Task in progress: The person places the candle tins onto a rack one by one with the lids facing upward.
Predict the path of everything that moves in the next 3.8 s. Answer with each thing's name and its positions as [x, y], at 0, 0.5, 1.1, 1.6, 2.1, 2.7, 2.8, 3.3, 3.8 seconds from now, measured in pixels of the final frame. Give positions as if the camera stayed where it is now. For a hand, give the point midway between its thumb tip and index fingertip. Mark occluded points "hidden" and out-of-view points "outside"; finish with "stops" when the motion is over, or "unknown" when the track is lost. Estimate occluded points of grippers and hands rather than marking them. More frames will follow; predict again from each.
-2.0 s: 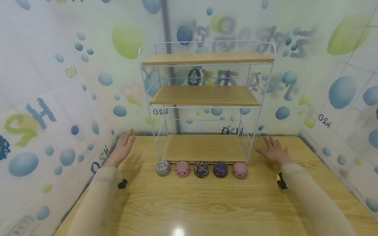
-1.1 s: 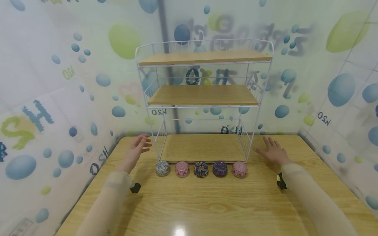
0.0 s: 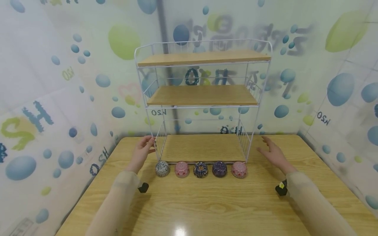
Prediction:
right hand: [257, 142] [257, 147] [246, 157] [239, 166] [235, 169] [234, 169] [234, 169] [234, 168] [235, 166]

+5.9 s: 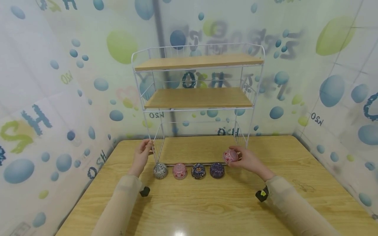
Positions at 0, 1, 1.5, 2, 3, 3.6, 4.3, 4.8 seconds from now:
pink patterned candle tin: [230, 157] [229, 152] [229, 150] stops

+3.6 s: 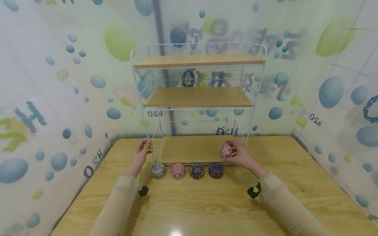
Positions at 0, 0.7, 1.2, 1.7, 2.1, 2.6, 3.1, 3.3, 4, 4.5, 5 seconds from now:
pink patterned candle tin: [226, 151] [226, 151] [225, 150] [225, 150] [226, 150] [225, 150] [224, 149] [224, 148] [223, 143] [223, 141] [224, 137]
right hand: [222, 150] [221, 151] [222, 150] [221, 150] [222, 150] [221, 150] [221, 148] [220, 148] [219, 143] [219, 141] [220, 137]

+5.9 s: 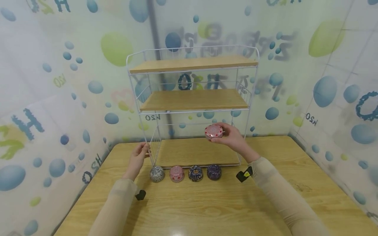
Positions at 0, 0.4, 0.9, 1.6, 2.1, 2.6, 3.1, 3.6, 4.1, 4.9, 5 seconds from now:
pink patterned candle tin: [214, 132] [213, 131] [210, 127] [203, 122] [197, 117] [192, 112] [186, 103] [181, 96] [173, 86] [162, 70] [161, 68]
right hand: [210, 132] [208, 131] [205, 128] [199, 122] [193, 117] [187, 112] [181, 103] [176, 96] [168, 87] [157, 71] [156, 69]

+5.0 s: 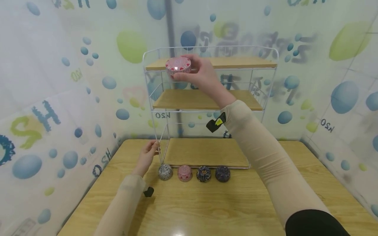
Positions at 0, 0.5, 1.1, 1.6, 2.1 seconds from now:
pink patterned candle tin: [178, 66] [177, 58] [172, 51] [168, 48] [166, 44]
right hand: [173, 67] [173, 58] [167, 52] [164, 49] [161, 45]

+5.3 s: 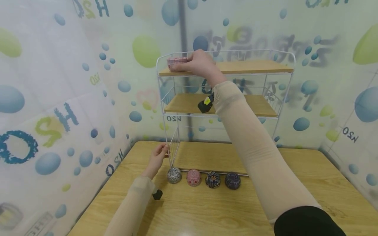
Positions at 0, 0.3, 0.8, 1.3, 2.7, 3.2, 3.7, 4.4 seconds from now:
right hand: [176, 70] [177, 70] [180, 69] [181, 68] [192, 59] [200, 71] [212, 93] [226, 124]

